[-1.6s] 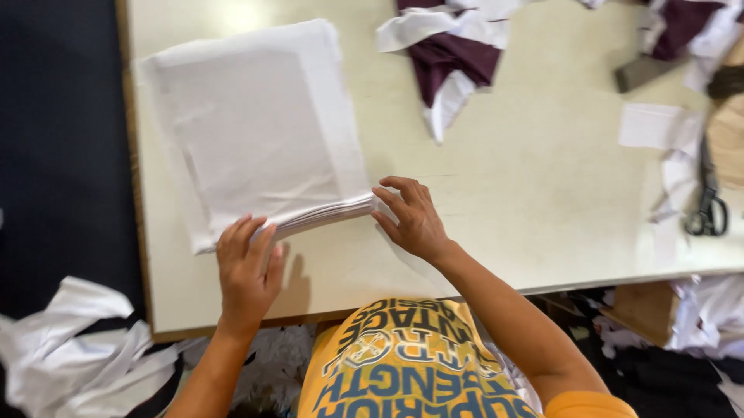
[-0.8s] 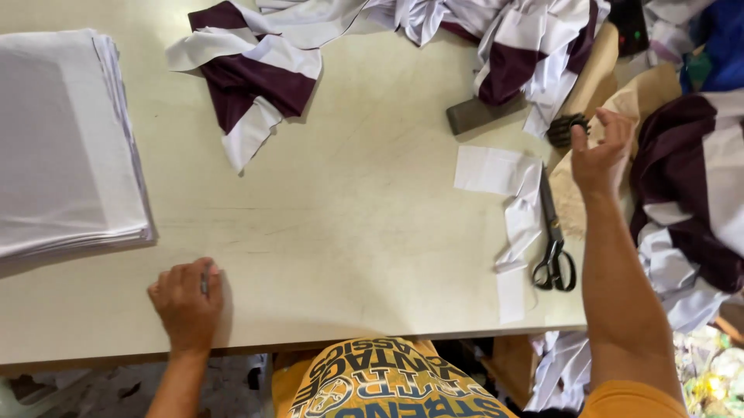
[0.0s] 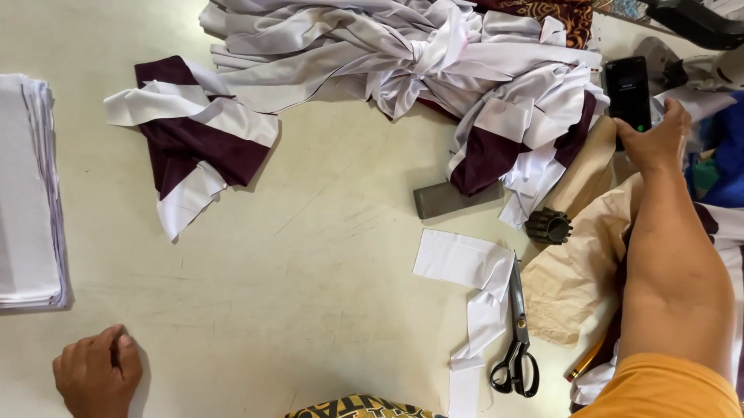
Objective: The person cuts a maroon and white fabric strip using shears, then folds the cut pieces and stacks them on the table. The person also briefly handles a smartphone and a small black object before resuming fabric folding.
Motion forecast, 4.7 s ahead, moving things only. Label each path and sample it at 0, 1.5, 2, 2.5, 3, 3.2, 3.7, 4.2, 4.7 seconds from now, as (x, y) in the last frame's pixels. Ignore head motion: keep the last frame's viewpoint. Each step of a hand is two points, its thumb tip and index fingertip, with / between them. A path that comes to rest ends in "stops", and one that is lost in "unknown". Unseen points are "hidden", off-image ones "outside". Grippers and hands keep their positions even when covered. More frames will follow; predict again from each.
black smartphone: (628, 94) (650, 83) (661, 91) (686, 115) (707, 126) (686, 100) (677, 79) stops
dark gray rectangular block: (456, 197) (456, 197) (463, 194) (590, 171) (617, 134) (610, 140) (596, 128) (593, 124) (601, 127)
left hand: (118, 337)/(118, 331) (132, 331)/(120, 325) (432, 210)/(438, 180) (563, 188)/(587, 148) (592, 115)/(636, 86) (575, 117)/(625, 82) (591, 112)/(598, 106) (591, 108)/(597, 99) (608, 134)/(619, 106)
right hand: (618, 117)/(669, 99) (618, 105)/(677, 87) (625, 114)/(696, 91) (665, 111)/(671, 107) (691, 113)/(713, 128) (685, 85)/(725, 103) (649, 75)/(716, 92) (634, 75)/(699, 97) (682, 90)/(710, 100)

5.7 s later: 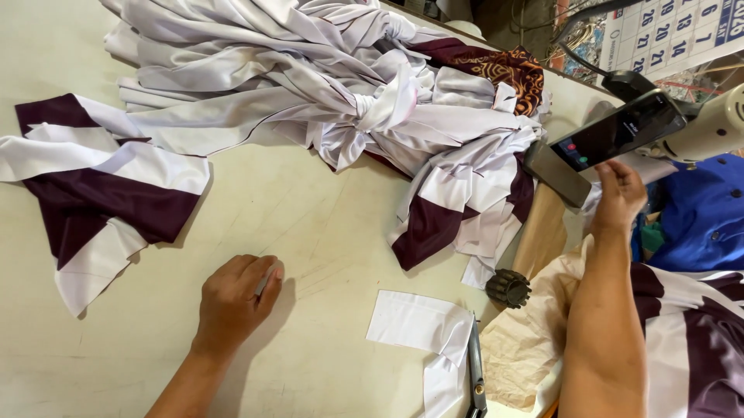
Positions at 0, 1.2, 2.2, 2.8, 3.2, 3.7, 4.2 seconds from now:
left hand: (272, 265)/(274, 270) outside outside outside outside outside outside
right hand: (604, 166)/(609, 164) outside/(259, 409) outside/(262, 398) outside/(260, 402) (175, 403)/(242, 378) outside outside

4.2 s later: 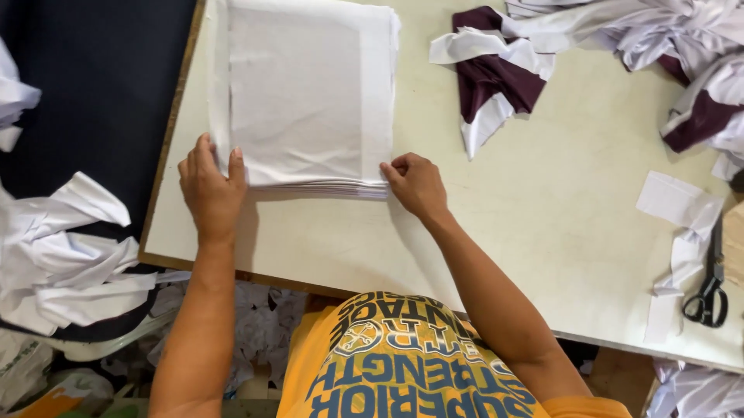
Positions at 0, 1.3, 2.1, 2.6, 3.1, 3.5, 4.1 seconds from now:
maroon fabric piece with white border: (493, 72) (476, 224) (478, 213) (487, 209) (491, 207) (479, 212) (460, 219)
left hand: (237, 153)/(208, 137) (438, 293)/(446, 271) (470, 249)/(465, 243) (472, 243)/(470, 235) (479, 243)/(461, 236) (464, 247)/(450, 240) (448, 255)/(435, 248)
right hand: (381, 165)/(393, 166) (453, 282)/(457, 282) (642, 258)/(653, 244) outside outside outside outside

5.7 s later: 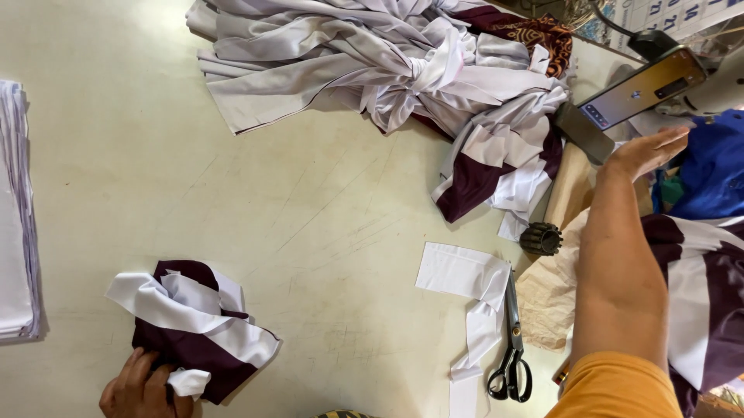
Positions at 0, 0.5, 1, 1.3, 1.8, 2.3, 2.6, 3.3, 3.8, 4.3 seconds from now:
maroon fabric piece with white border: (198, 327) (203, 326) outside outside outside outside outside (226, 289) (179, 362) (185, 372)
left hand: (177, 376)/(169, 365) (173, 381)/(178, 362) outside outside outside outside outside outside outside (43, 393)/(55, 403)
right hand: (688, 130)/(683, 125) (346, 340)/(356, 312) outside outside outside (351, 344)/(351, 330) outside outside outside (287, 410)/(282, 400)

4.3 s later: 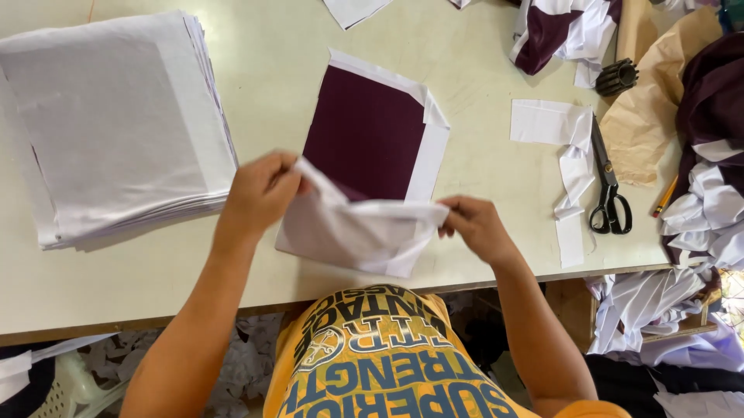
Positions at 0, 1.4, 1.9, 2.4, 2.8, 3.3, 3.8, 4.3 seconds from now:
maroon fabric piece with white border: (370, 174) (349, 196) (361, 186) (365, 193) (363, 194) (365, 193) (366, 191) (366, 185)
left hand: (295, 178)/(303, 183) (290, 255)/(288, 241) (326, 260)/(329, 248) (290, 147)/(290, 140) (290, 145)/(290, 143) stops
right hand: (440, 211)/(432, 209) (425, 187)/(424, 177) (397, 180)/(400, 154) (421, 137)/(423, 132) (422, 134)/(424, 135) (424, 133)/(427, 137) (429, 140)/(431, 142) (439, 138)/(442, 131)

